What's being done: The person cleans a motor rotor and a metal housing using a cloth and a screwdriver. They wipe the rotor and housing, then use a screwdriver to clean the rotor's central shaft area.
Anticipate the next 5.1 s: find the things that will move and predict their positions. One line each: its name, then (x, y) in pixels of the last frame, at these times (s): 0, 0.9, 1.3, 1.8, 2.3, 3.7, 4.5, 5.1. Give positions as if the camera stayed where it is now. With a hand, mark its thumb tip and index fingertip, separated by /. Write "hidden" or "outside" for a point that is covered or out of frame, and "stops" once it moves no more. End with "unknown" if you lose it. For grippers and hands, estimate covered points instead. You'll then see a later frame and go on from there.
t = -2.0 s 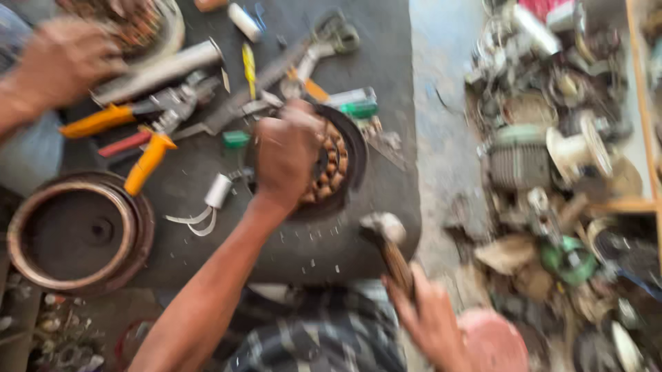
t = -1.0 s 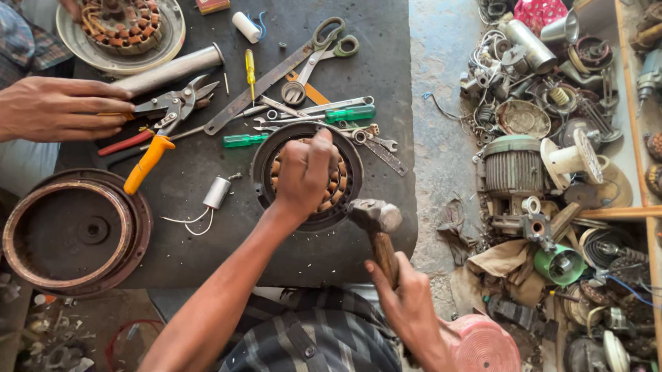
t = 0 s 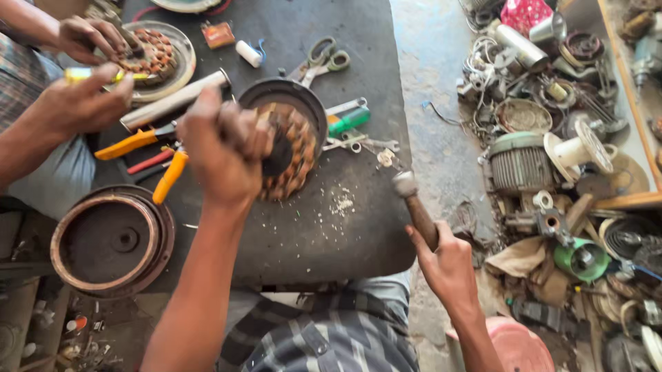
hammer with wooden handle: (426, 227) (403, 211) stops
copper-wound motor rotor with shaft: (281, 151) (293, 232) (289, 230) (288, 231) (298, 228) (323, 210) stops
round dark metal housing cover: (283, 116) (275, 127) stops
black cleaning cloth: hidden hidden hidden hidden hidden outside outside (294, 57)
left hand: (205, 93)/(214, 133) (211, 197)/(227, 227) (212, 194)/(228, 224) (212, 194)/(227, 223) (210, 192)/(234, 219) (246, 96)/(256, 87) outside (292, 45)/(304, 15)
right hand: (409, 228)/(427, 231) (319, 239)/(323, 218) (316, 227)/(319, 215) (310, 223)/(320, 205) (280, 278)/(309, 197) (385, 137)/(388, 117) (387, 83)/(388, 80) (316, 65)/(323, 8)

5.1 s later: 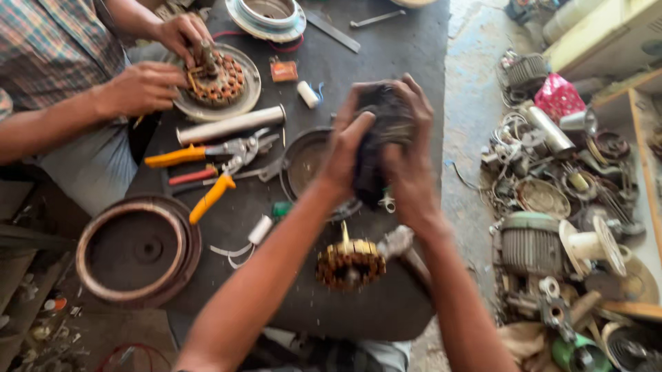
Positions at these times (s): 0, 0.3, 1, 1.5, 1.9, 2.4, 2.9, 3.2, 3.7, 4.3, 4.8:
black cleaning cloth: (381, 136) (379, 169) (315, 261) (347, 211) (305, 250) (361, 210) (364, 336) (413, 326) (478, 313) (308, 346) (305, 336)
left hand: (364, 113)/(379, 89) (343, 153)/(394, 146) (297, 194)/(338, 164) (311, 224)/(325, 187) (263, 137)/(263, 104) (317, 291)/(342, 249) (387, 336)/(377, 273) (371, 318)/(388, 316) outside (302, 331)/(335, 308) (304, 336)/(301, 290)
right hand: (391, 142)/(406, 93) (387, 130)/(387, 130) (319, 219)/(320, 193) (354, 155)/(340, 137) (310, 214)/(299, 210) (380, 157)/(363, 168) (408, 257)/(397, 242) (431, 291)/(428, 254) (492, 261)/(475, 245) (313, 267)/(329, 212) (362, 282)/(332, 255)

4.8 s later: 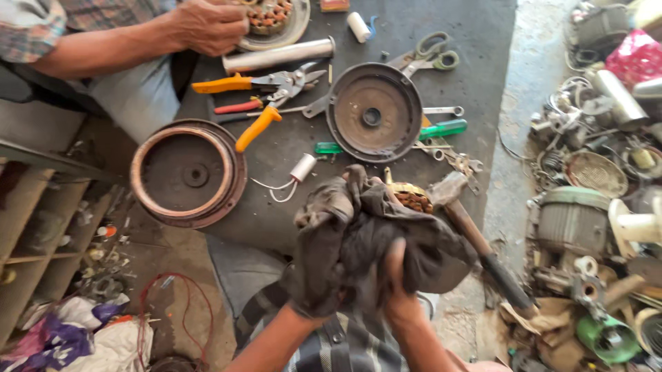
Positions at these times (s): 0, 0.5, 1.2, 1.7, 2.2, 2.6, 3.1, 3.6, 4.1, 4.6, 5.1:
round dark metal housing cover: (373, 113) (373, 113) (373, 113) (373, 113) (373, 113) (373, 113) (373, 113) (373, 113) (373, 113) (373, 113) (387, 116)
black cleaning cloth: (372, 246) (341, 250) (314, 247) (387, 144) (313, 257) (354, 231) (433, 223) (255, 260) (395, 185) (501, 38) (520, 84)
left hand: (351, 265)/(350, 222) (331, 233)/(362, 195) (282, 196)/(355, 162) (237, 199)/(333, 147) (150, 166)/(219, 75) (153, 167)/(233, 81) (365, 257)/(389, 213) (240, 229)/(242, 205) (320, 265)/(306, 192) (319, 133)/(326, 120) (349, 111)/(338, 102)
right hand: (419, 219)/(386, 193) (336, 257)/(327, 213) (324, 257)/(311, 226) (399, 124)/(407, 106) (322, 246)/(321, 231) (365, 205)/(377, 195) (417, 170)/(437, 161) (309, 311)/(326, 238) (412, 201)/(422, 166) (483, 48)/(537, 37) (554, 73)/(572, 61)

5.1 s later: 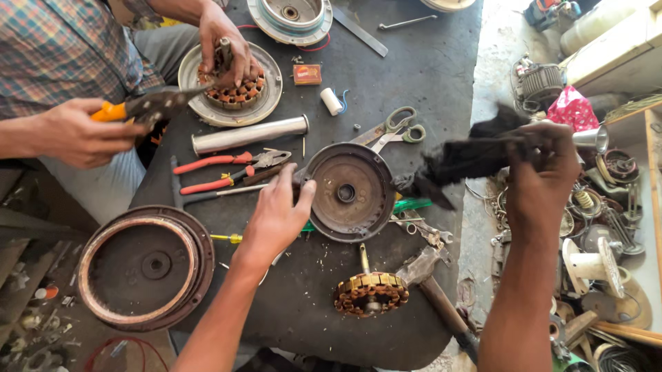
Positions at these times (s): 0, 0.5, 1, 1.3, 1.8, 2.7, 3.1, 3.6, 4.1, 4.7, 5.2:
round dark metal housing cover: (349, 191) (348, 194) (357, 195) (353, 200) (356, 204) (356, 202) (358, 203) (361, 209) (366, 200) stops
black cleaning cloth: (476, 155) (402, 170) (383, 161) (393, 178) (393, 157) (399, 183) (400, 178) (398, 178) (391, 161) (404, 179) (408, 183)
left hand: (309, 181)/(298, 169) (310, 169)/(309, 166) (316, 170)/(313, 171) (320, 163)/(316, 169) (328, 160)/(318, 170) (324, 157)/(319, 169) (328, 160)/(325, 169) (335, 164)/(330, 173) (333, 162)/(325, 175) (329, 162)/(324, 175) (328, 161)/(324, 173)
right hand: (506, 147)/(522, 139) (341, 177)/(335, 156) (386, 167)/(381, 153) (352, 222)/(327, 199) (363, 195)/(341, 183) (352, 228)/(334, 216) (358, 211)/(345, 193) (382, 241)/(374, 234) (374, 202)/(356, 186) (357, 214)/(346, 205) (351, 202)/(347, 183)

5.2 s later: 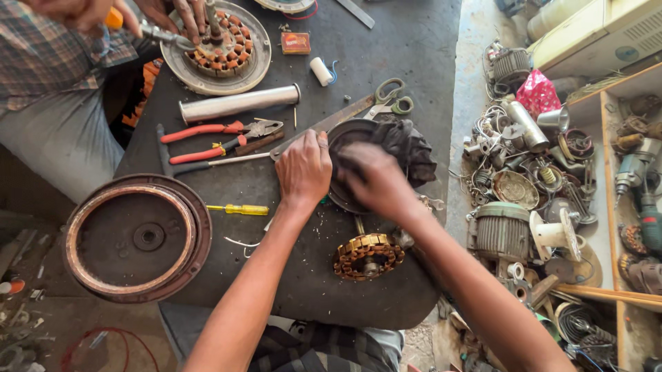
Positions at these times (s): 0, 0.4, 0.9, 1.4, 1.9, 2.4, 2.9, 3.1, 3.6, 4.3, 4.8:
round dark metal housing cover: (362, 165) (366, 161) (361, 166) (365, 162) (367, 164) (370, 164) (369, 167) (366, 169) (360, 169) (449, 93) (401, 71)
black cleaning cloth: (401, 151) (396, 134) (404, 152) (392, 164) (409, 170) (408, 158) (407, 147) (415, 157) (382, 179) (489, 208) (486, 216)
left hand: (322, 131)/(316, 145) (325, 134)/(317, 148) (325, 132)/(316, 145) (322, 133)/(317, 145) (328, 135)/(320, 144) (331, 138)/(322, 149) (331, 139)/(321, 149) (330, 139)/(320, 148) (331, 129)/(319, 135) (441, 124)/(450, 119) (431, 41)/(413, 19)
right hand: (346, 172)/(342, 152) (404, 164)/(386, 151) (389, 194)/(372, 179) (351, 129)/(353, 131) (352, 139)/(359, 133) (407, 184)/(401, 179) (400, 174)/(381, 155) (408, 191)/(381, 177) (380, 161)/(380, 150) (524, 193)/(519, 187) (509, 195)/(504, 190)

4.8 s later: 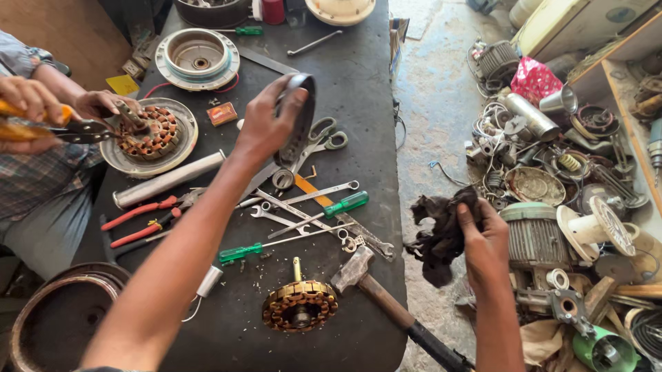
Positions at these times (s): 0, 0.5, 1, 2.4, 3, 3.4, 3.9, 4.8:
round dark metal housing cover: (295, 120) (264, 146) (271, 185) (237, 165) (242, 151) (227, 153) (255, 156) (261, 195)
black cleaning cloth: (443, 232) (409, 213) (301, 217) (458, 187) (528, 191) (512, 172) (331, 172) (269, 173)
left hand: (305, 89)/(294, 73) (214, 132)/(229, 119) (197, 181)/(228, 155) (210, 167)/(202, 138) (205, 149)/(201, 127) (192, 148)/(189, 128) (214, 158)/(216, 142) (218, 172)/(231, 156)
right hand: (460, 206)/(456, 201) (425, 182)/(421, 176) (256, 249)/(237, 230) (489, 168)/(488, 153) (389, 215)/(375, 193) (459, 193)/(456, 180) (344, 181)/(340, 147) (295, 194)/(280, 173)

